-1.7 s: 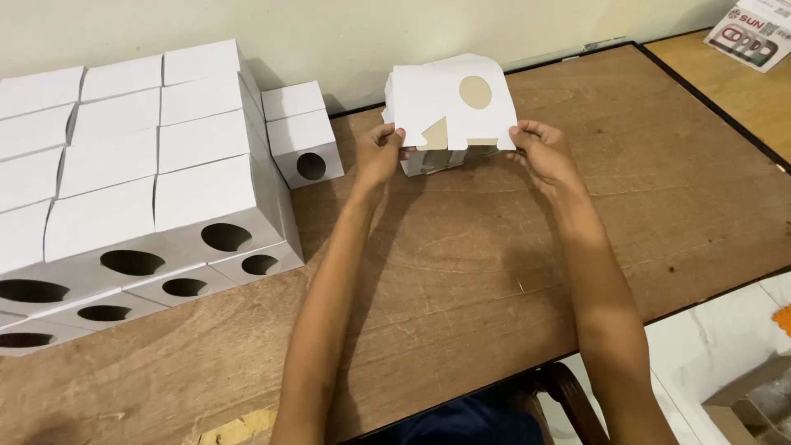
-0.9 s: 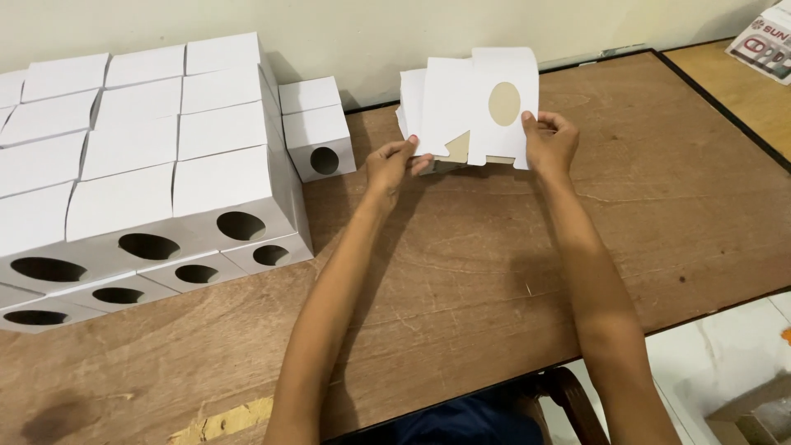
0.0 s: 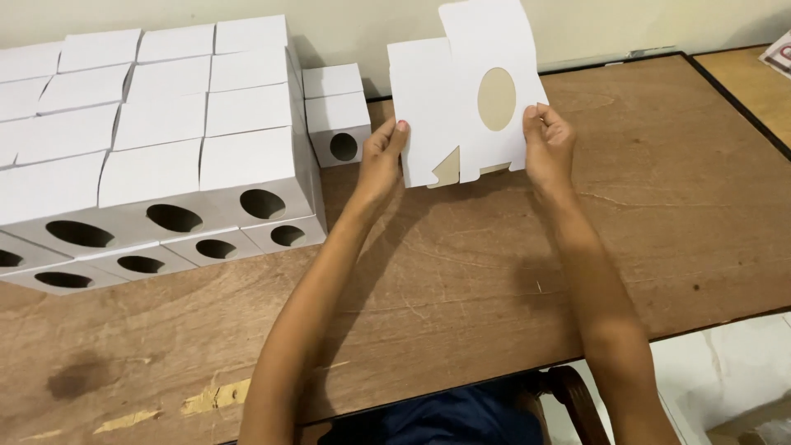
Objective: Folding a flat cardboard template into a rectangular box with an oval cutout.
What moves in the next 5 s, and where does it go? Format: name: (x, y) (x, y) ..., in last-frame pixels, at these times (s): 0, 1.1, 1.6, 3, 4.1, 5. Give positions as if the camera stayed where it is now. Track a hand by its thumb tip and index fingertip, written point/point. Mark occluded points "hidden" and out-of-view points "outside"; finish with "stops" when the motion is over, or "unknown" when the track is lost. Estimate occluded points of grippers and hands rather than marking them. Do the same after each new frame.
white cardboard box template with oval cutout: (467, 104) (436, 191) (441, 166) (443, 182) (418, 162) (393, 184)
left hand: (405, 119)/(413, 106) (428, 252)/(388, 143) (399, 200)/(399, 153) (360, 158)/(385, 140) (324, 208)/(351, 196) (401, 245)/(333, 185)
right hand: (531, 107)/(520, 111) (434, 280)/(427, 195) (431, 200)/(456, 163) (509, 150)/(491, 136) (471, 172)/(453, 173) (461, 199)/(429, 166)

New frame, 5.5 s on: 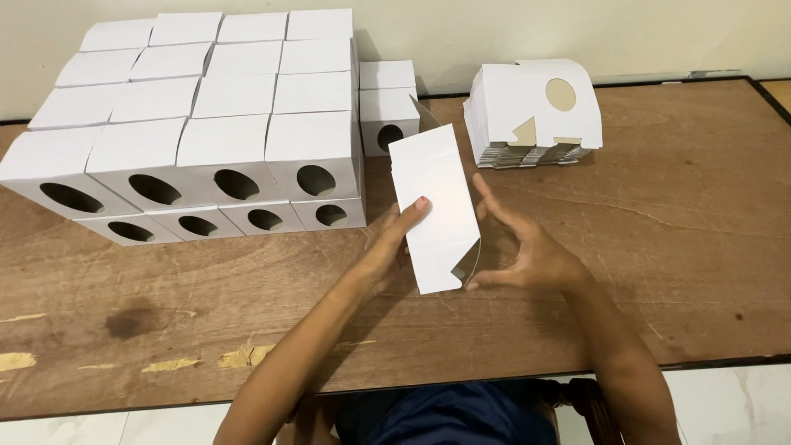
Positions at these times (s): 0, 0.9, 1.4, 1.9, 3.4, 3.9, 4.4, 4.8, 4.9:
white cardboard box template with oval cutout: (435, 206) (481, 181) (486, 185) (449, 168) (438, 173) (428, 161) (470, 175) (455, 192) (454, 195)
left hand: (420, 203)/(413, 202) (471, 285)/(408, 166) (434, 238)/(383, 219) (420, 215)/(387, 187) (405, 219)/(423, 243) (411, 212)/(421, 256) (453, 235)/(416, 244) (451, 251)/(396, 170) (455, 259)/(388, 170)
right hand: (470, 294)/(477, 187) (479, 220)/(516, 152) (489, 201)/(489, 195) (466, 210)/(452, 237) (496, 222)/(462, 238) (469, 217)/(482, 242) (491, 198)/(489, 214) (483, 211)/(483, 211) (468, 227)/(470, 222)

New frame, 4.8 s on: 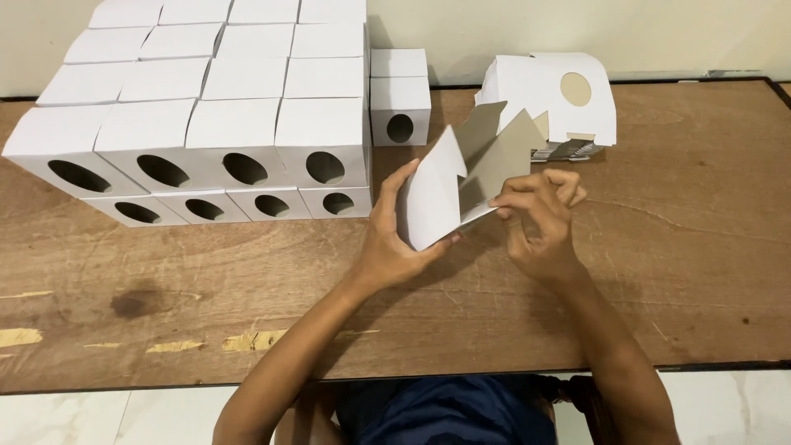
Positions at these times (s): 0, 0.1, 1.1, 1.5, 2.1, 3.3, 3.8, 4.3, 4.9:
white cardboard box template with oval cutout: (467, 183) (467, 186) (460, 193) (459, 209) (460, 227) (449, 218) (467, 221) (481, 221) (482, 224)
left hand: (461, 243)/(409, 159) (464, 251)/(400, 158) (469, 254)/(428, 230) (465, 274)/(426, 263) (431, 300)/(418, 274) (449, 309)/(387, 267) (460, 303)/(422, 260) (462, 284)/(433, 251) (464, 283)/(438, 235)
right hand: (494, 203)/(495, 203) (480, 218)/(483, 214) (451, 262)/(467, 225) (450, 276)/(447, 268) (426, 301)/(437, 293) (441, 295)/(450, 292) (437, 287)/(463, 264) (468, 290)/(494, 250) (473, 272)/(494, 262)

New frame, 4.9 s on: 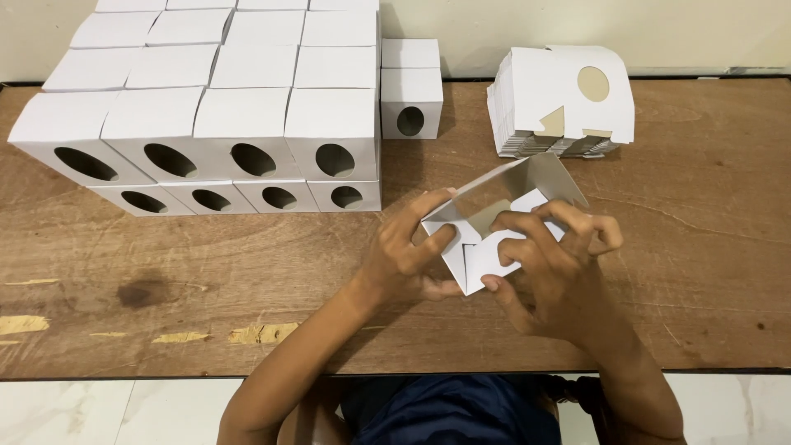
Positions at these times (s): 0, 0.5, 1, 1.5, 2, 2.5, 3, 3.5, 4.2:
white cardboard box template with oval cutout: (497, 222) (497, 223) (497, 216) (502, 224) (472, 224) (466, 214) (469, 224) (466, 219) (462, 213)
left hand: (476, 282)/(450, 232) (470, 293)/(464, 236) (484, 276)/(441, 218) (482, 311)/(469, 221) (452, 251)/(440, 196) (463, 263)/(474, 235) (461, 265)/(464, 230) (455, 254)/(451, 212) (448, 249)/(434, 205)
right hand: (486, 272)/(508, 262) (486, 273)/(500, 265) (479, 276)/(490, 261) (558, 191)/(568, 190) (523, 214)/(496, 200) (514, 207)/(517, 183) (528, 197)/(524, 207) (523, 199)/(525, 198) (516, 205)/(518, 213)

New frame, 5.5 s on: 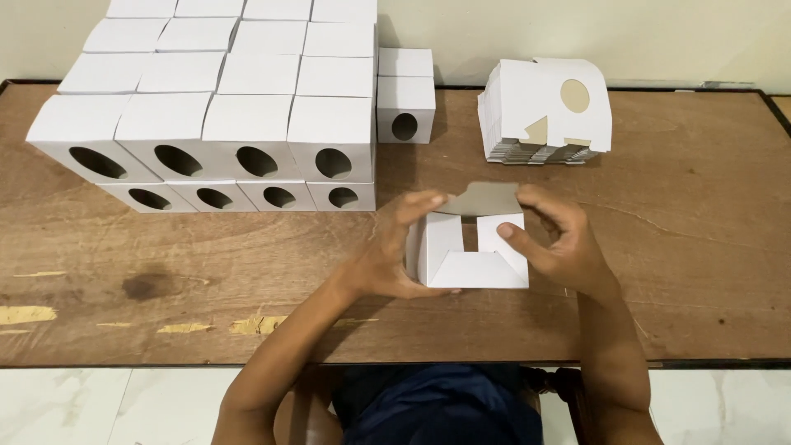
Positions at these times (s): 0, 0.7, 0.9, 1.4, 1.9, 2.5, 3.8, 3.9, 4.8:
white cardboard box template with oval cutout: (472, 241) (447, 208) (453, 198) (450, 193) (452, 188) (449, 193) (453, 193) (447, 195) (443, 190)
left hand: (458, 287)/(443, 200) (426, 205)/(435, 209) (436, 213)/(442, 212) (441, 219)/(446, 220) (435, 217)/(429, 233) (432, 211)/(429, 230) (446, 215)/(436, 218) (453, 227)/(442, 214) (453, 230)/(450, 228)
right hand: (496, 228)/(494, 204) (465, 273)/(487, 214) (481, 239)/(499, 205) (472, 249)/(481, 224) (468, 219)/(483, 210) (460, 219)/(476, 214) (458, 228)/(480, 175) (455, 236)/(471, 182) (473, 217)/(493, 236)

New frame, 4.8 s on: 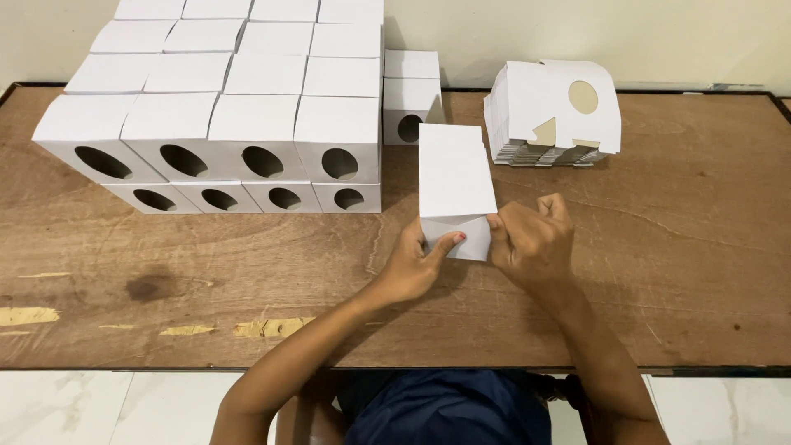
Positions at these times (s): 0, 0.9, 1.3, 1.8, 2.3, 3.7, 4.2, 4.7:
white cardboard box template with oval cutout: (455, 192) (439, 171) (431, 167) (438, 172) (486, 199) (451, 230) (453, 215) (457, 220)
left hand: (465, 233)/(461, 230) (449, 232)/(450, 232) (438, 224)/(440, 213) (432, 219)/(436, 211) (467, 257)/(465, 243) (464, 277)/(455, 195) (463, 258)/(445, 221) (464, 263)/(451, 192)
right hand: (486, 220)/(505, 239) (469, 233)/(494, 237) (461, 244)/(490, 238) (465, 239)/(494, 240) (516, 237)/(508, 173) (466, 280)/(438, 264) (481, 264)/(467, 235) (472, 244)/(465, 222)

